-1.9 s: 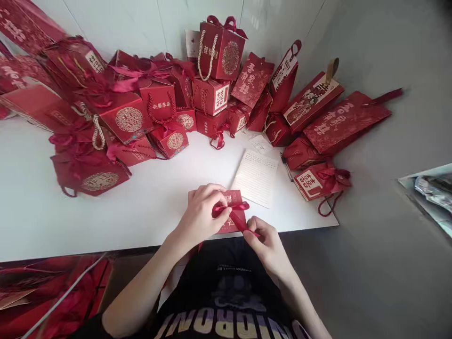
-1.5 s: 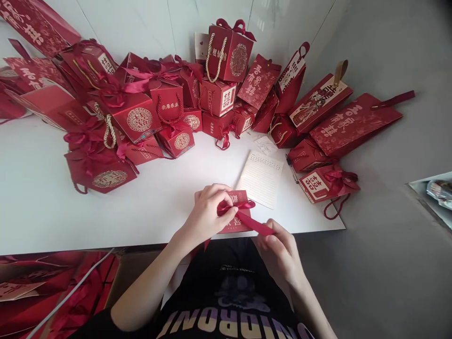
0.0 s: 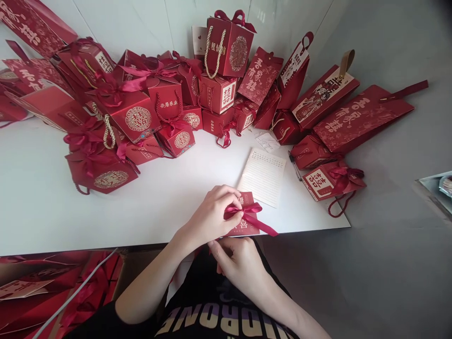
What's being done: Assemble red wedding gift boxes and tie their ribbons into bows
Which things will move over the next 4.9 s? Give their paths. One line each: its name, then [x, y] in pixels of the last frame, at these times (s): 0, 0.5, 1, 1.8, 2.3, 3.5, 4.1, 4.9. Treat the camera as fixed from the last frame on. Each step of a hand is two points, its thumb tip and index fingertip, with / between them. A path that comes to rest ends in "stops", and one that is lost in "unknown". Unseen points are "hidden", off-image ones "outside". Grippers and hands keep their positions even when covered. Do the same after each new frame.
small red gift box with satin ribbon: [240, 215] [248, 215] [250, 215] [251, 215] [250, 214] [247, 214] [246, 214] [246, 210]
left hand: [237, 211]/[239, 213] [247, 212]/[249, 213] [248, 209]/[250, 210] [246, 210]/[250, 210] [249, 210]/[250, 210] [236, 205]/[233, 208] [229, 205]/[225, 217] [231, 205]/[230, 204]
right hand: [211, 240]/[221, 268] [224, 253]/[232, 276] [224, 247]/[236, 270] [226, 251]/[232, 273] [282, 209]/[276, 219] [260, 202]/[267, 215] [265, 205]/[269, 217] [234, 246]/[230, 222]

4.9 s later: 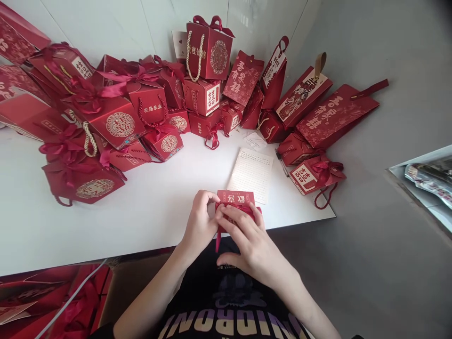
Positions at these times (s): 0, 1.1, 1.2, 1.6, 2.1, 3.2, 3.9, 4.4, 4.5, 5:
small red gift box with satin ribbon: [235, 209] [240, 213] [241, 213] stops
left hand: [221, 205]/[220, 205] [237, 211]/[241, 213] [236, 211]/[240, 213] [238, 210]/[242, 211] [238, 210]/[241, 212] [239, 209]/[243, 210] [235, 202]/[233, 200] [228, 203]/[225, 214] stops
right hand: [224, 245]/[220, 222] [231, 246]/[221, 246] [229, 248]/[220, 248] [271, 212]/[265, 222] [264, 224]/[275, 240] [225, 246]/[224, 267] [274, 206]/[269, 218] [255, 201]/[262, 214] [257, 201]/[263, 214] [262, 203]/[268, 211]

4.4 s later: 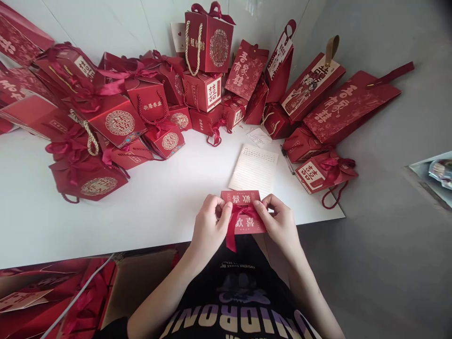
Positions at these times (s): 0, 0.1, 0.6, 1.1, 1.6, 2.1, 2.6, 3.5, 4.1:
left hand: [228, 203]/[224, 214] [227, 203]/[224, 214] [227, 203]/[224, 214] [228, 204]/[225, 213] [233, 205]/[248, 209] [246, 209]/[251, 214] [248, 208]/[260, 211] [253, 216]/[256, 199] [232, 202]/[226, 214]
right hand: [256, 200]/[263, 214] [258, 200]/[265, 214] [263, 203]/[270, 211] [244, 234]/[239, 237] [249, 240]/[247, 243] [289, 222]/[277, 224] [267, 239]/[273, 251] [284, 203]/[284, 218] [264, 201]/[273, 219]

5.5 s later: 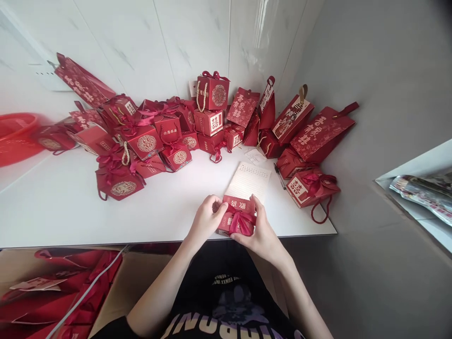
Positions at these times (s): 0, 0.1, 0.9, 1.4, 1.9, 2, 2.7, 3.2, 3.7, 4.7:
small red gift box with satin ribbon: [237, 217] [238, 217] [235, 239] [222, 209] [166, 231] [144, 232] [76, 273] outside [128, 235] [181, 235]
left hand: [226, 203]/[221, 209] [225, 203]/[222, 209] [250, 319]/[259, 319] [142, 233]/[148, 229] outside outside [70, 306]/[29, 267] outside [134, 261]/[98, 229] [142, 311]/[150, 313]
right hand: [232, 233]/[251, 195] [234, 235]/[251, 197] [232, 272]/[287, 216] [231, 196]/[199, 208] [179, 231]/[182, 198] [148, 255]/[153, 208] [87, 303]/[68, 229] [170, 239]/[174, 219] [147, 242]/[166, 253] [237, 175]/[238, 185]

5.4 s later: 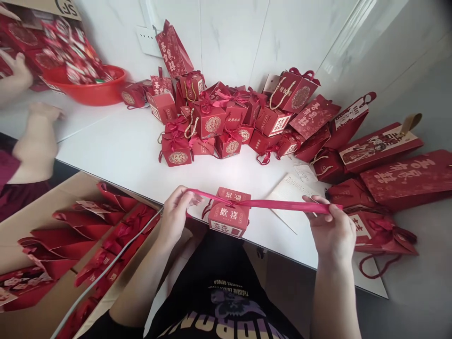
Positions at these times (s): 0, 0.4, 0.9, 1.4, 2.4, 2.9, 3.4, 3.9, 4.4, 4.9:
small red gift box with satin ribbon: [230, 212] [235, 209] [236, 206] [230, 211] [252, 218] [245, 209] [245, 209] [245, 213] [245, 216] [245, 219]
left hand: [191, 191]/[195, 198] [193, 177]/[189, 192] [190, 173]/[187, 189] [199, 186]/[188, 200] [219, 189]/[225, 190] [211, 186]/[209, 191] [239, 198]/[242, 192] [238, 207]/[229, 215] [237, 208]/[217, 221] [236, 218]/[220, 224]
right hand: [328, 205]/[327, 221] [335, 217]/[333, 233] [339, 217]/[335, 233] [321, 196]/[317, 209] [366, 224]/[355, 236] [316, 224]/[320, 231] [255, 219]/[260, 225] [261, 214]/[265, 221] [262, 208]/[269, 223] [265, 217]/[270, 229]

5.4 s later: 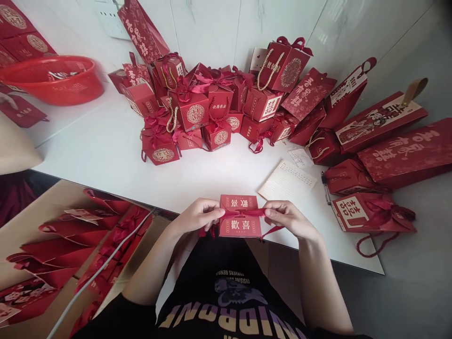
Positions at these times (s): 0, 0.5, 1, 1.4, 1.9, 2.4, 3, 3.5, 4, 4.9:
left hand: [227, 211]/[213, 223] [230, 208]/[224, 215] [217, 208]/[226, 214] [224, 205]/[230, 200] [244, 194]/[251, 199] [232, 191]/[235, 195] [234, 210]/[237, 210] [235, 200]/[239, 208] [233, 198]/[235, 215] [224, 211]/[225, 212]
right hand: [262, 210]/[266, 223] [244, 208]/[236, 209] [242, 204]/[233, 204] [239, 205]/[237, 198] [239, 205]/[241, 198] [239, 204]/[243, 194] [240, 204]/[242, 200] [242, 203]/[240, 205] [243, 212]/[238, 211] [259, 215]/[260, 214]

